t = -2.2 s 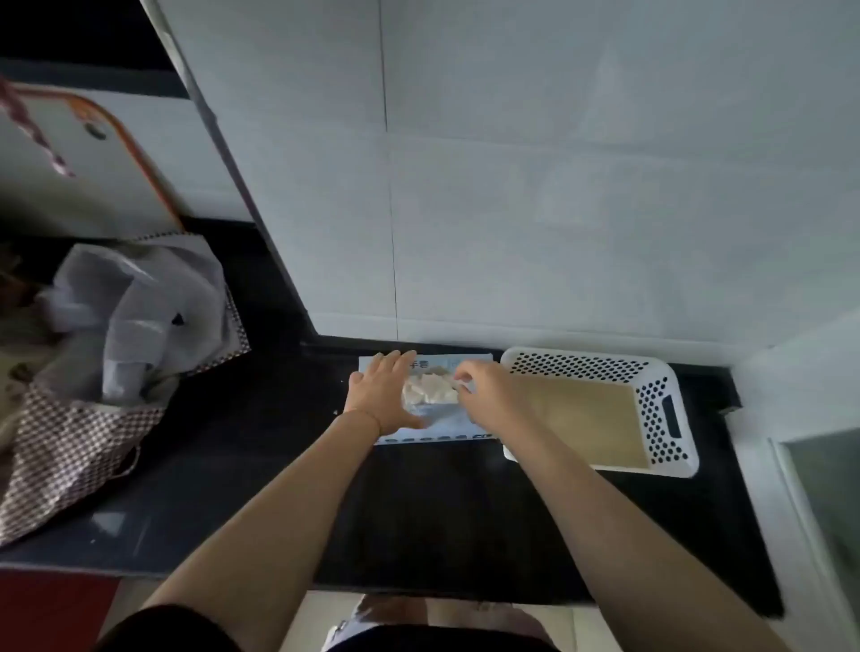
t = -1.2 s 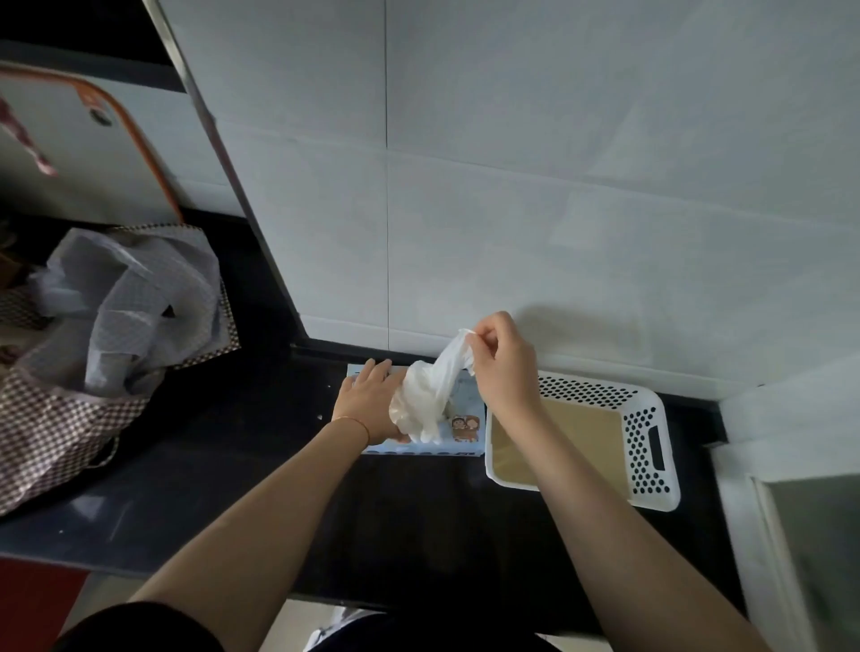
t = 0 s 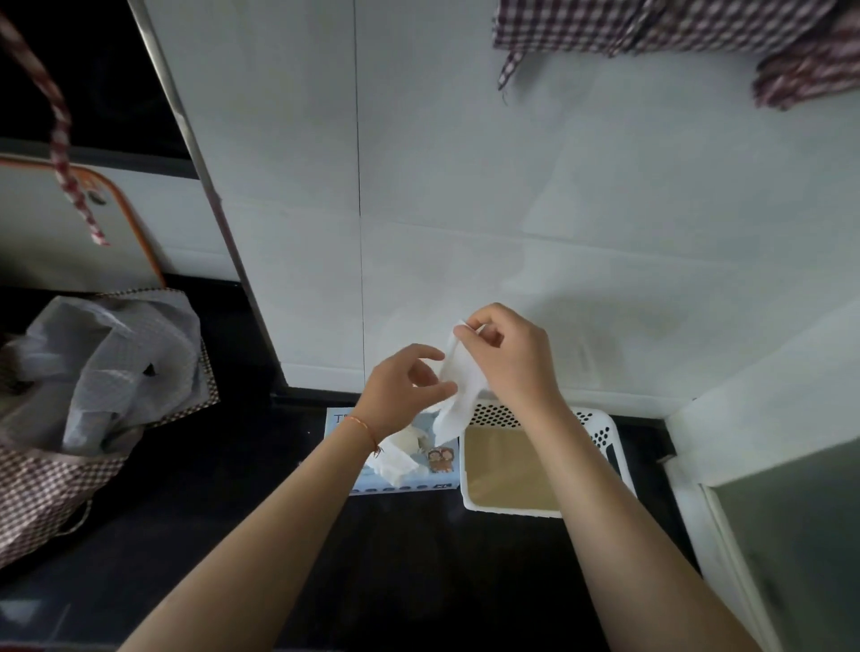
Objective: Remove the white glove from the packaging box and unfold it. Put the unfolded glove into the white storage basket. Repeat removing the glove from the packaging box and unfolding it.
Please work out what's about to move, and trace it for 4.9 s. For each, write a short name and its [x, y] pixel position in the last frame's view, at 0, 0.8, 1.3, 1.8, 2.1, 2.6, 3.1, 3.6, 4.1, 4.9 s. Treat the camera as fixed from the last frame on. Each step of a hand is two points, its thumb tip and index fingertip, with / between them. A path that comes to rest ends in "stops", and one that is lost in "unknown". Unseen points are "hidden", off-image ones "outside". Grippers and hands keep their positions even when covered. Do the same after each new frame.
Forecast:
white disposable glove: [458, 383] [504, 406] [488, 455] [520, 467] [531, 470] [532, 469] [531, 469] [530, 469] [541, 469] [541, 469]
left hand: [454, 385]/[445, 362] [475, 408]/[476, 412] [481, 422]/[475, 426] [508, 429]/[511, 427] [523, 448]/[515, 435] [519, 477]/[499, 459] [483, 454]/[482, 451] [515, 485]/[508, 443] [442, 417]/[444, 402] [387, 429]/[378, 436]
right hand: [460, 328]/[469, 336] [517, 340]/[531, 337] [541, 452]/[545, 440] [574, 458]/[558, 454] [578, 466]/[559, 449] [578, 467]/[570, 461] [580, 469]/[571, 451] [565, 475]/[553, 446] [488, 422]/[489, 423] [406, 438]/[407, 446]

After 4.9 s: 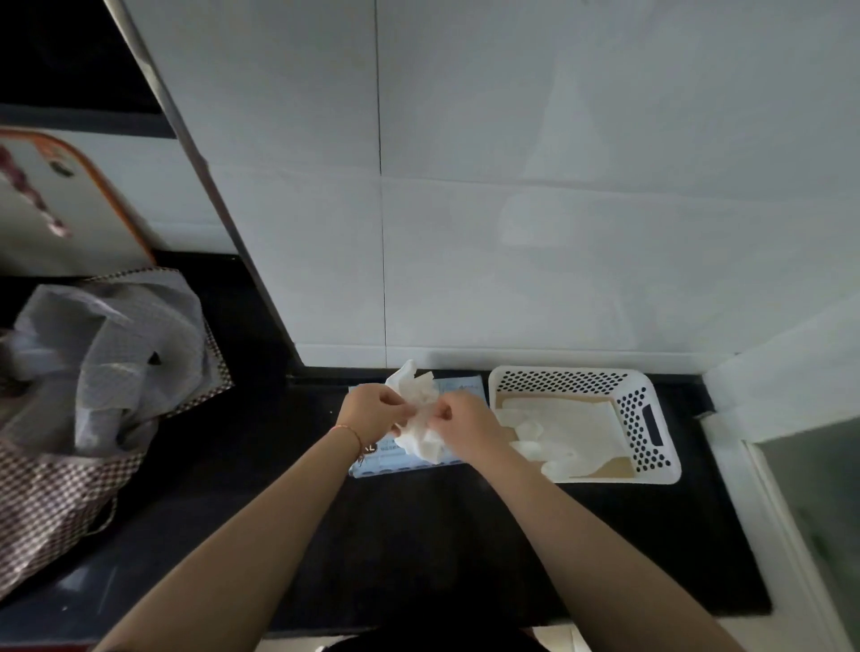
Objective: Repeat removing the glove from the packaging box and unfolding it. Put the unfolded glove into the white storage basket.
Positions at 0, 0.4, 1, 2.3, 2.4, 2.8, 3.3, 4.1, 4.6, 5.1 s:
white disposable glove: [419, 411] [424, 397] [429, 361] [567, 393] [574, 389] [562, 377] [545, 427] [592, 433] [587, 428] [567, 441]
left hand: [415, 408]/[406, 415] [401, 398]/[401, 399] [446, 313]/[444, 316] [540, 377]/[535, 366] [540, 380]/[535, 380] [518, 345]/[507, 359] [510, 400]/[510, 385] [566, 423]/[559, 400] [540, 441]/[536, 405] [410, 387]/[390, 360]
right hand: [436, 416]/[437, 425] [462, 370]/[458, 378] [443, 327]/[450, 336] [554, 351]/[563, 349] [563, 349]/[567, 348] [589, 329]/[585, 339] [584, 419]/[583, 405] [612, 433]/[597, 417] [614, 423]/[605, 412] [468, 397]/[464, 403]

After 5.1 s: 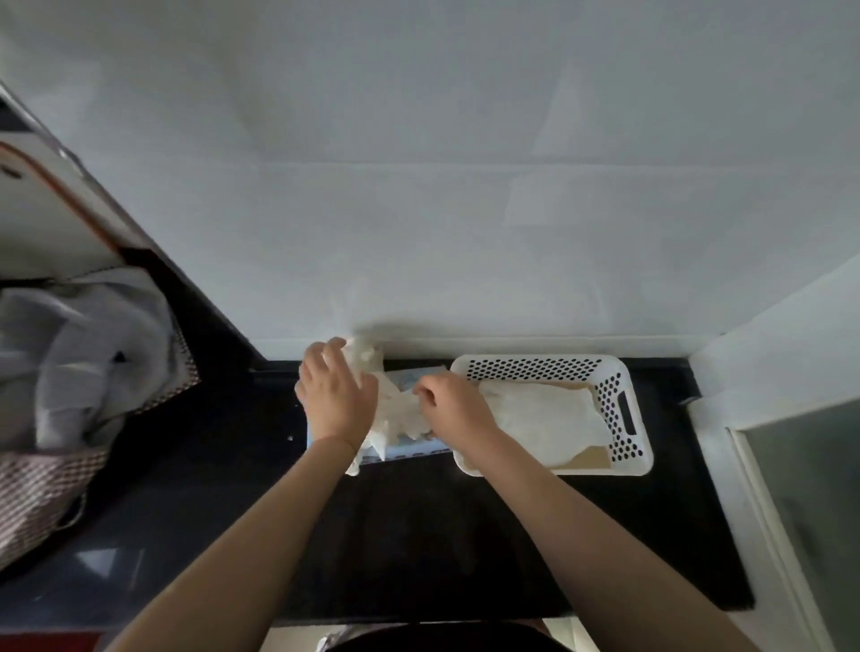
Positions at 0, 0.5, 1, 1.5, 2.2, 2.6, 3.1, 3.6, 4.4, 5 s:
white disposable glove: [392, 406] [378, 387] [380, 353] [396, 352] [372, 396] [391, 386] [453, 401] [513, 423] [552, 421] [520, 437]
left hand: [363, 380]/[342, 353] [362, 355]/[360, 379] [364, 429]/[360, 441] [373, 365]/[376, 312] [393, 343]/[383, 347] [410, 371]/[401, 375] [440, 368]/[439, 361] [503, 380]/[507, 370] [514, 445]/[518, 390] [393, 388]/[373, 367]
right hand: [422, 389]/[420, 395] [401, 368]/[411, 392] [421, 328]/[417, 333] [436, 326]/[418, 332] [388, 342]/[401, 354] [444, 336]/[444, 350] [515, 357]/[522, 343] [582, 421]/[557, 402] [594, 424]/[585, 412] [458, 399]/[459, 400]

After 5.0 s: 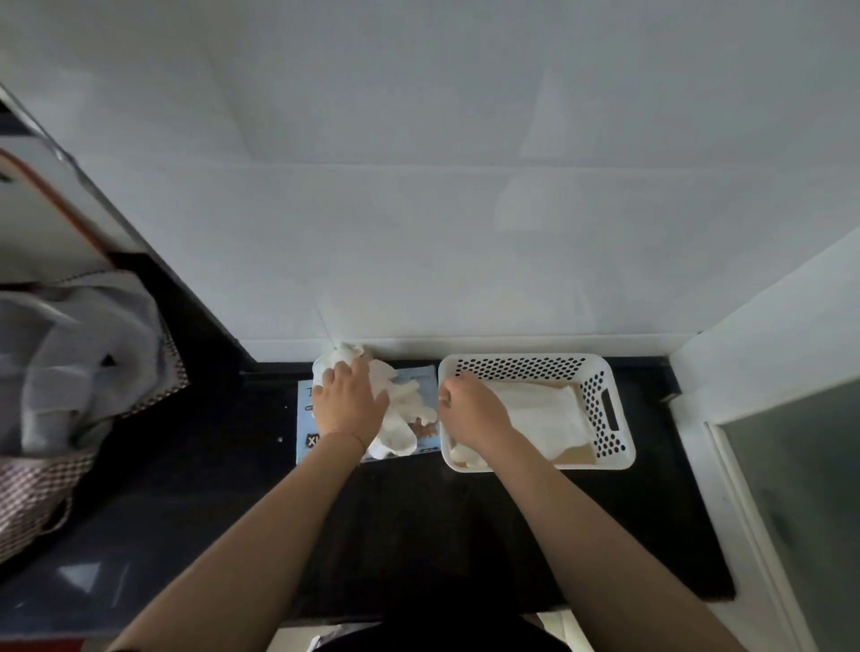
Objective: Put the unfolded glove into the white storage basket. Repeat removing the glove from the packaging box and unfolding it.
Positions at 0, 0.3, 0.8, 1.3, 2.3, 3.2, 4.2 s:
white disposable glove: hidden [384, 394] [394, 320] [406, 346] [451, 340] [459, 349] [490, 430]
left hand: [381, 388]/[361, 367] [347, 375]/[346, 398] [343, 307]/[350, 312] [347, 317]/[364, 324] [395, 341]/[395, 354] [397, 361]/[387, 371] [500, 380]/[502, 378]
right hand: [444, 397]/[445, 398] [427, 398]/[424, 401] [441, 341]/[426, 326] [413, 347]/[410, 350] [426, 319]/[428, 324] [446, 324]/[446, 335] [575, 416]/[552, 396]

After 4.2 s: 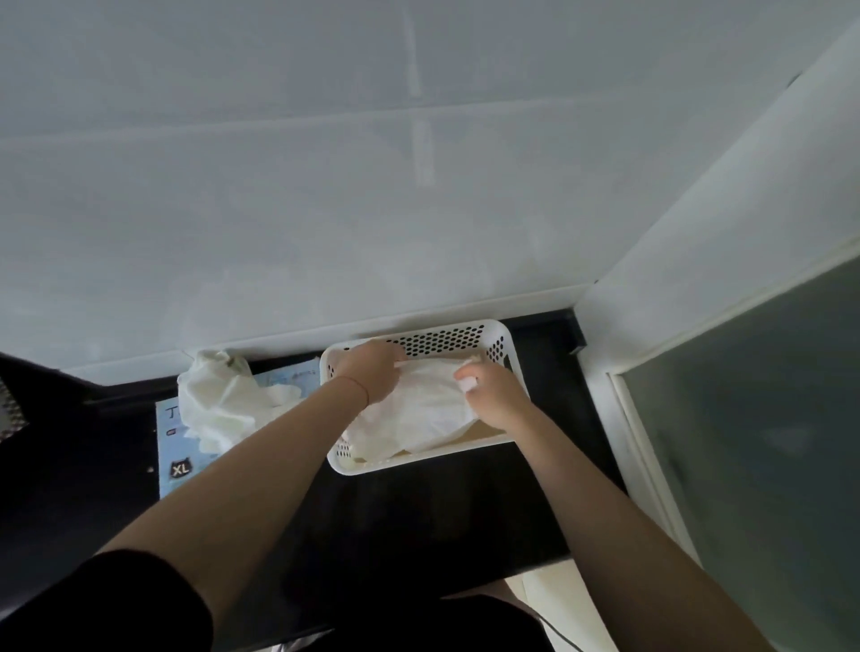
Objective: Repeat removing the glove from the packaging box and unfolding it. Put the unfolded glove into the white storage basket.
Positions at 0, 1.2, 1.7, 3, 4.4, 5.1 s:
white disposable glove: [419, 403] [447, 388] stops
white disposable glove: hidden hidden [179, 448] [62, 435] outside [59, 506]
left hand: [397, 362]/[403, 359] [287, 383]/[280, 381] [194, 404]/[193, 432] [166, 358]/[169, 379] [183, 355]/[167, 386] [217, 387]/[212, 393]
right hand: [477, 390]/[454, 371] [366, 391]/[367, 403] [278, 410]/[277, 418] [235, 326]/[232, 349] [131, 397]/[179, 347] [214, 347]/[230, 358]

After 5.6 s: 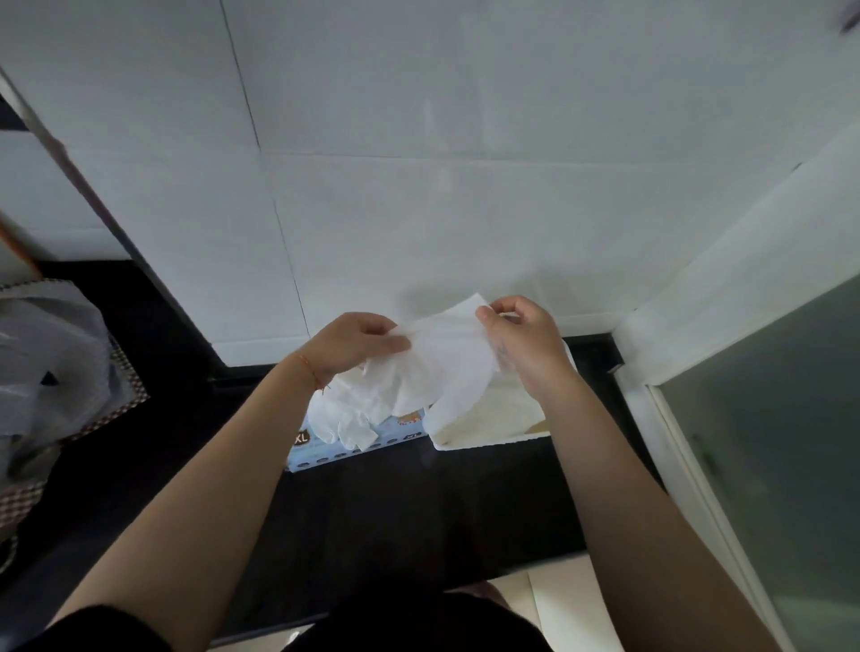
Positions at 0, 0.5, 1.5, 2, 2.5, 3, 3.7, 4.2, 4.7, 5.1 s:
white disposable glove: [433, 363] [485, 395] [505, 394] [486, 403] [486, 403] [486, 403] [486, 403] [486, 403] [486, 403] hidden
white disposable glove: hidden hidden hidden hidden [350, 388] [372, 325] [397, 348] [421, 359] [411, 364] [454, 401]
left hand: [410, 342]/[404, 349] [468, 367]/[465, 363] [449, 391]/[442, 394] [426, 352]/[419, 361] [324, 369]/[326, 384] [343, 306]/[342, 312] [372, 341]/[391, 339] [405, 333]/[379, 347] [401, 346]/[397, 358] [451, 365]/[437, 368]
right hand: [480, 308]/[487, 312] [529, 385]/[515, 378] [542, 395]/[533, 390] [501, 375]/[489, 370] [404, 377]/[407, 385] [396, 330]/[403, 306] [398, 291]/[410, 305] [410, 296]/[431, 317] [447, 300]/[457, 326] [506, 359]/[503, 359]

